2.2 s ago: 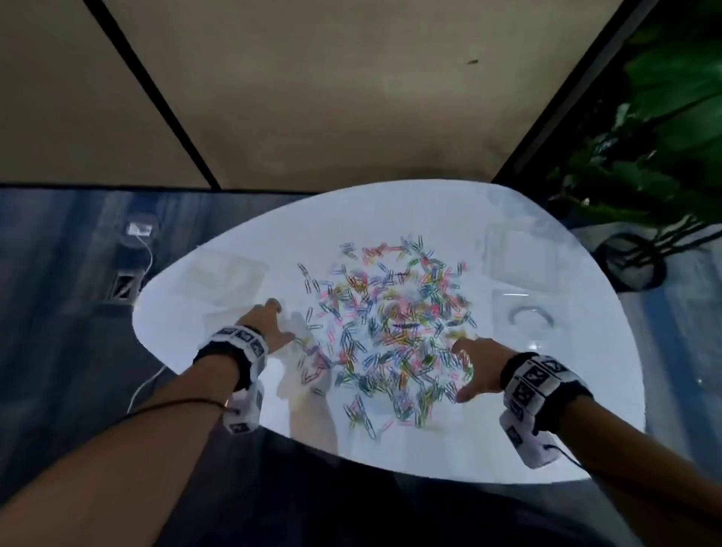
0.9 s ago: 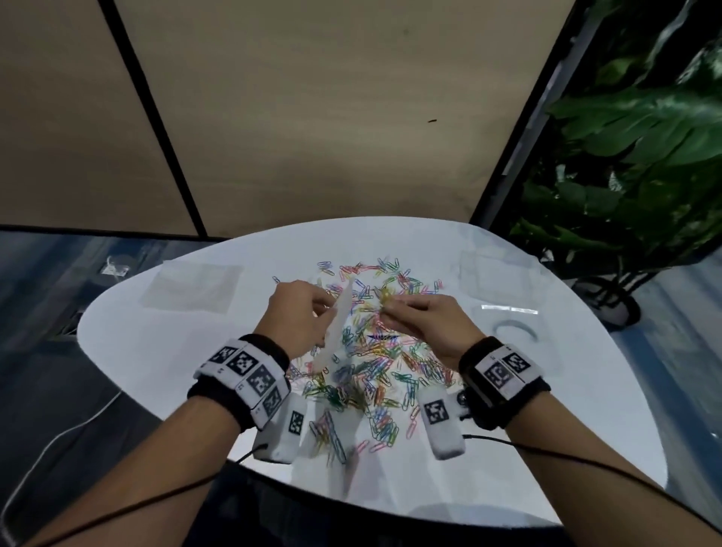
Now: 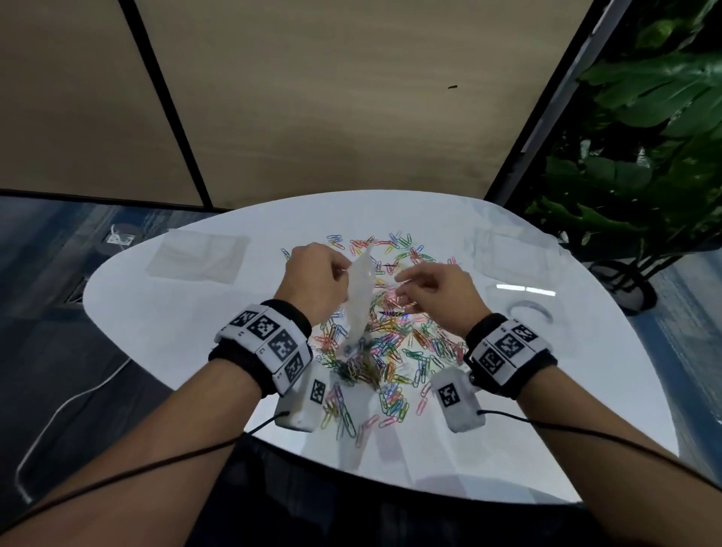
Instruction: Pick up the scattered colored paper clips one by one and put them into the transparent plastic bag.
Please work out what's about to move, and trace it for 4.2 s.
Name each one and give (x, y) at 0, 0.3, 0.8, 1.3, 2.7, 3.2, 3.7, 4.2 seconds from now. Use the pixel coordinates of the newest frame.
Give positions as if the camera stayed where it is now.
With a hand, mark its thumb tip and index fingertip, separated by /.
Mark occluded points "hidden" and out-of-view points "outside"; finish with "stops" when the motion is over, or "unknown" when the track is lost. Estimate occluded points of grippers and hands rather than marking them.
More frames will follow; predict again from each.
transparent plastic bag: (359, 299) (343, 292) (335, 302) (351, 325) (274, 318) (298, 335) (286, 326) (283, 325)
left hand: (339, 273)/(354, 275) (327, 265)/(341, 268) (325, 274)/(332, 271) (354, 285)/(364, 284) (254, 285)/(269, 286) (298, 298)/(309, 297) (278, 293)/(293, 299) (278, 293)/(290, 289)
right hand: (405, 289)/(397, 281) (414, 385)/(428, 333) (422, 336)/(422, 341) (367, 288)/(364, 293) (382, 360)/(384, 365) (329, 307)/(325, 303) (374, 365)/(379, 328) (375, 353)/(368, 355)

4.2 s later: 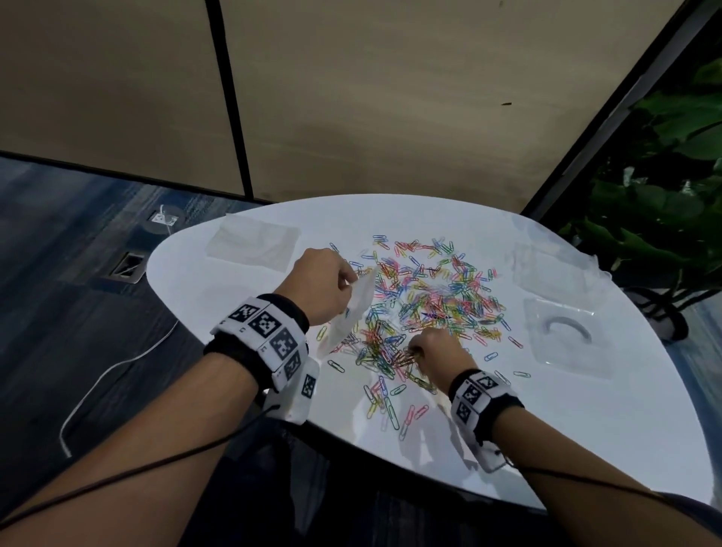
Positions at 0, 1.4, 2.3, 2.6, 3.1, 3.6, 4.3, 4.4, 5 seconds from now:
transparent plastic bag: (350, 312) (301, 278) (308, 298) (319, 297) (312, 317) (302, 294) (301, 293) (309, 296) (340, 313)
small bunch of colored paper clips: hidden hidden (360, 309) (332, 276) (325, 280) hidden hidden hidden hidden
left hand: (347, 282)/(355, 280) (271, 254)/(289, 253) (291, 289)/(304, 289) (306, 283)/(315, 282) (314, 280)/(328, 278) (286, 265)/(301, 259) (292, 268)/(307, 270) (300, 272)/(315, 276) (337, 289)/(345, 289)
right hand: (418, 352)/(411, 353) (344, 301)/(338, 291) (362, 313)/(361, 307) (334, 273)/(331, 274) (333, 289)/(324, 296) (332, 268)/(319, 260) (377, 378)/(357, 362) (382, 374)/(366, 364) (374, 290)/(367, 285)

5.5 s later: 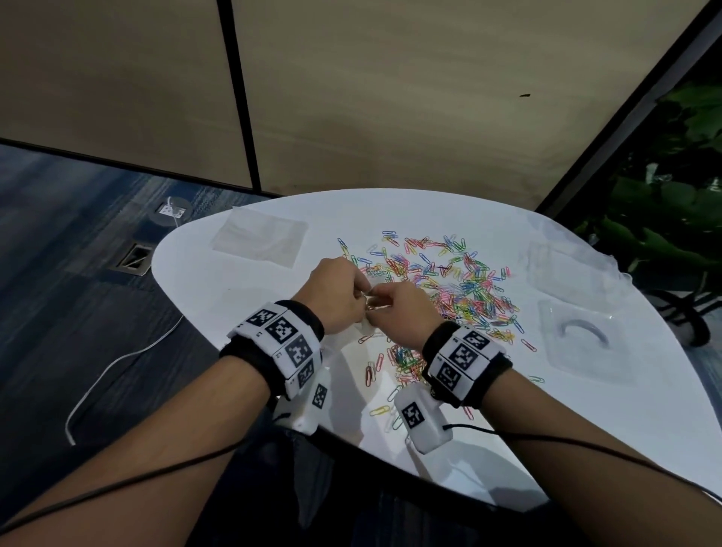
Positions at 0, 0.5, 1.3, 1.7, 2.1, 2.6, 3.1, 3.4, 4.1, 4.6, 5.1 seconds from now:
transparent plastic bag: (350, 333) (352, 310) (371, 331) (382, 349) (392, 335) (374, 340) (374, 341) (382, 343) (383, 354) (364, 326) (347, 321)
left hand: (358, 297)/(371, 294) (344, 282)/(356, 278) (362, 302)/(371, 296) (393, 315)/(404, 311) (390, 306)/(400, 299) (366, 311)/(377, 302) (363, 315)/(376, 304) (377, 313)/(387, 304) (391, 317)/(400, 304) (352, 292)/(360, 286) (329, 289)/(343, 287)
right hand: (372, 314)/(360, 302) (431, 380)/(435, 337) (424, 311)/(418, 307) (415, 328)/(406, 316) (489, 337)/(488, 319) (431, 406)/(438, 353) (448, 359)/(433, 363) (445, 314)/(442, 308) (418, 332)/(393, 338) (401, 437)/(418, 372) (394, 362)/(378, 342)

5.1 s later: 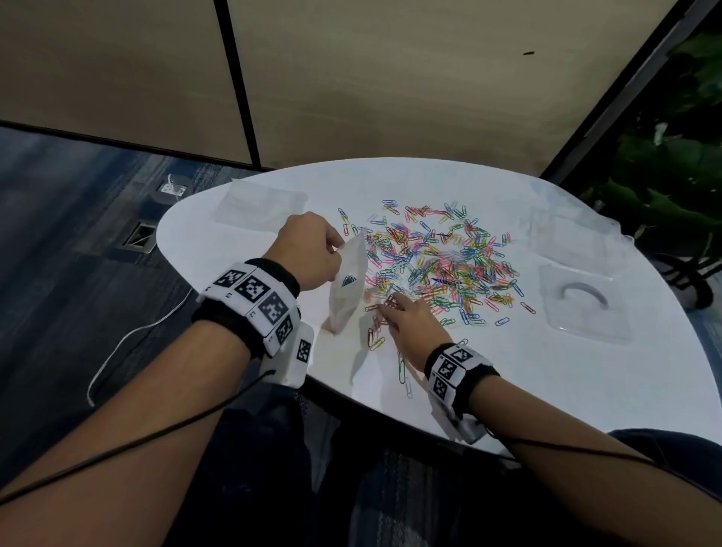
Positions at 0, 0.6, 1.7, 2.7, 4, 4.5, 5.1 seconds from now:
transparent plastic bag: (347, 283) (361, 287) (351, 286) (362, 297) (347, 291) (345, 290) (347, 298)
small bunch of colored paper clips: hidden hidden hidden hidden hidden (393, 298) (361, 267)
left hand: (329, 252)/(343, 251) (352, 264)/(367, 265) (340, 251)/(351, 252) (366, 259)/(374, 260) (336, 254)/(349, 256) (333, 254)/(346, 255) (345, 256)/(356, 257)
right hand: (395, 325)/(379, 307) (419, 270)/(415, 266) (444, 357)/(455, 306) (408, 241)/(397, 242) (387, 339)/(413, 297) (407, 299)/(403, 308) (370, 259)/(363, 258)

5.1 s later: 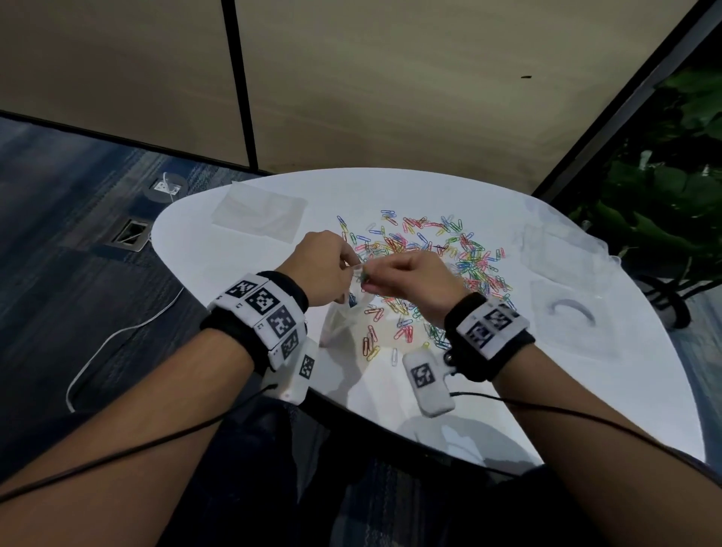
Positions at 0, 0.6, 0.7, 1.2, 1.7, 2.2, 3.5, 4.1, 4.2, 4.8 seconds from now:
transparent plastic bag: (347, 307) (322, 280) (320, 282) (342, 285) (353, 297) (351, 279) (358, 280) (356, 303) (357, 305) (362, 284)
left hand: (347, 264)/(357, 265) (308, 244)/(325, 250) (310, 248)/(326, 254) (337, 255)/(347, 256) (354, 256)/(367, 256) (332, 244)/(347, 250) (354, 252)/(366, 256) (369, 257)/(378, 258) (368, 257)/(380, 259) (354, 248)/(366, 253)
right hand: (372, 269)/(365, 267) (353, 336)/(356, 283) (353, 343)/(352, 291) (413, 297)/(411, 301) (373, 261)/(368, 256) (398, 250)/(382, 251) (430, 261)/(427, 257) (375, 277)/(368, 277) (378, 277)/(373, 289) (392, 375)/(369, 347)

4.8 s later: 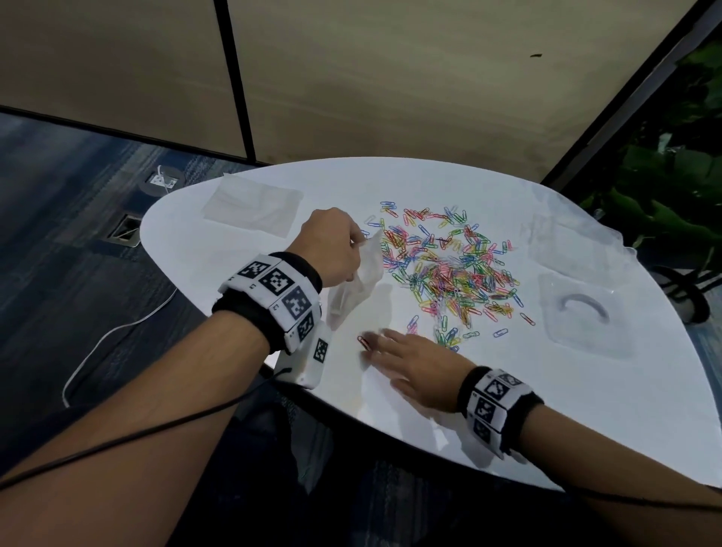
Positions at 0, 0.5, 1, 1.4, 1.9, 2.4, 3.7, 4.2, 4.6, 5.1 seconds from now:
transparent plastic bag: (357, 282) (365, 289) (375, 289) (373, 293) (380, 300) (384, 285) (374, 285) (369, 296) (364, 294) (357, 278)
small bunch of colored paper clips: hidden (435, 287) (451, 266) (394, 268) hidden hidden hidden hidden hidden hidden
left hand: (348, 243)/(361, 248) (365, 252)/(377, 253) (381, 253)/(385, 258) (382, 248)/(388, 258) (388, 254)/(401, 268) (382, 246)/(386, 257) (373, 242)/(381, 250) (375, 244)/(384, 250) (366, 243)/(379, 253) (345, 235)/(354, 247)
right hand: (391, 376)/(366, 347) (438, 312)/(433, 302) (453, 271)/(455, 261) (401, 267)/(395, 259) (405, 277)/(396, 281) (425, 267)/(416, 262) (463, 251)/(455, 253) (385, 271)/(383, 271) (387, 271)/(368, 275) (373, 374)/(350, 346)

